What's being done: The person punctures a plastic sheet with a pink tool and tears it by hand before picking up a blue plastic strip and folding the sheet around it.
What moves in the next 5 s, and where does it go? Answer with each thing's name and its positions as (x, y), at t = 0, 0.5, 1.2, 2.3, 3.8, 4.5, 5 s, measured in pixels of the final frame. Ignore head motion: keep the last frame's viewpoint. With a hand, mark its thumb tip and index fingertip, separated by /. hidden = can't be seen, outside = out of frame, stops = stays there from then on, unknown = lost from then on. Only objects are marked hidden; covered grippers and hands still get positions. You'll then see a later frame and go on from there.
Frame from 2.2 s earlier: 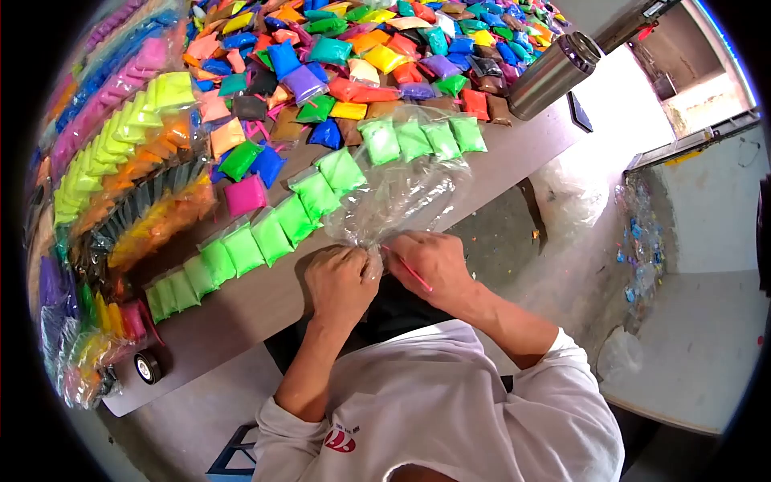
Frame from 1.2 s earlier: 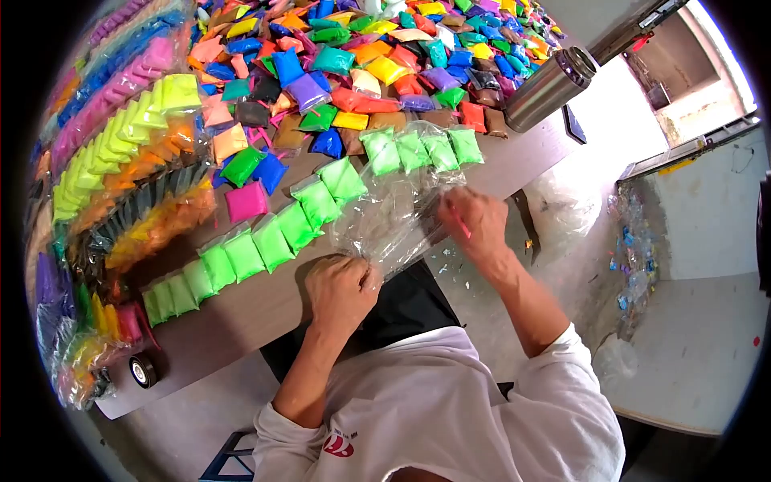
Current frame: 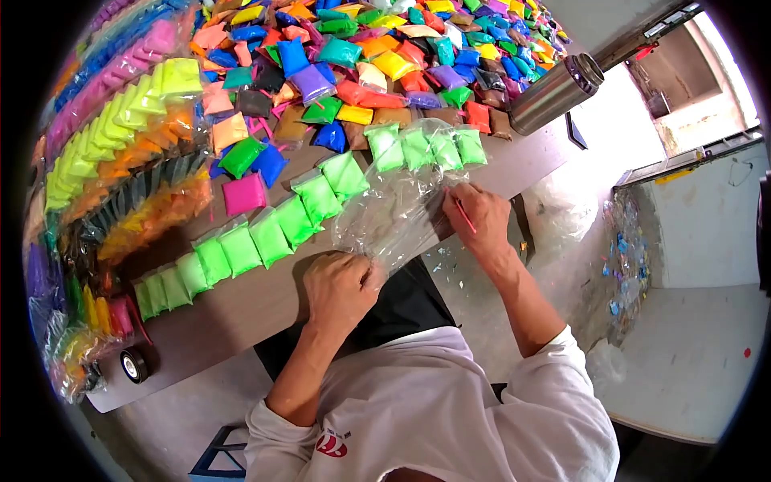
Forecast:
thin pink tool: (463, 213) (439, 252) (440, 234) (534, 202) (492, 238) (453, 232) (476, 214)
left hand: (373, 266)/(363, 277) (372, 265)/(362, 276) (372, 267)/(361, 277) (374, 267)/(360, 279) (366, 257)/(348, 274) (372, 262)/(358, 279) (371, 266)/(359, 280)
right hand: (446, 201)/(455, 204) (417, 229)/(424, 230) (422, 226)/(430, 223) (503, 189)/(503, 193) (469, 225)/(468, 222) (439, 217)/(445, 217) (459, 202)/(464, 205)

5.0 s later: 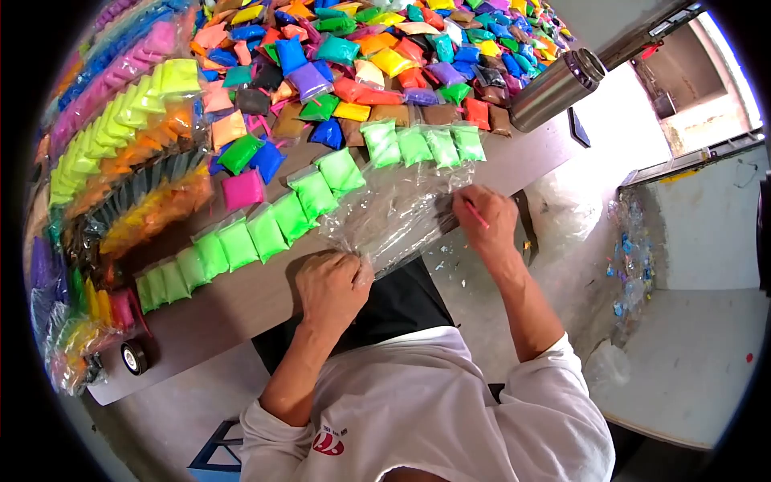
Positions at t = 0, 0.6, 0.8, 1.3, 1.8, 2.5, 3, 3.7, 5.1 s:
thin pink tool: (473, 211) (472, 213) (459, 220) (458, 213) (466, 200) (437, 229) (454, 232) (458, 221) (463, 208)
right hand: (456, 199)/(461, 202) (454, 198)/(461, 201) (435, 209)/(439, 206) (445, 213)/(439, 204) (446, 206)/(449, 200) (422, 226)/(423, 221) (434, 232)/(435, 225) (443, 224)/(448, 220) (446, 197)/(455, 203)

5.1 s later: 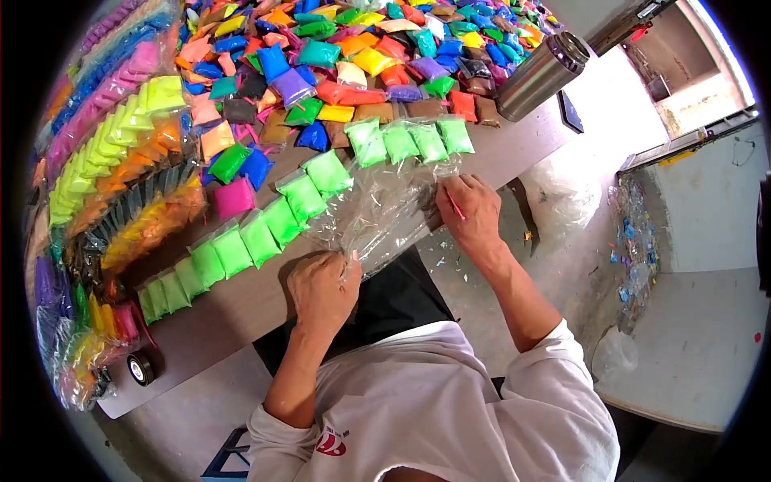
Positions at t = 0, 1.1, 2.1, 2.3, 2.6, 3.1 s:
thin pink tool: (453, 201) (433, 233) (448, 211) (417, 241) (416, 234) (427, 237)
right hand: (435, 192)/(444, 197) (428, 203)/(436, 207) (431, 200)/(437, 208) (404, 222)/(412, 229) (407, 216)/(414, 219) (405, 226)/(413, 227)

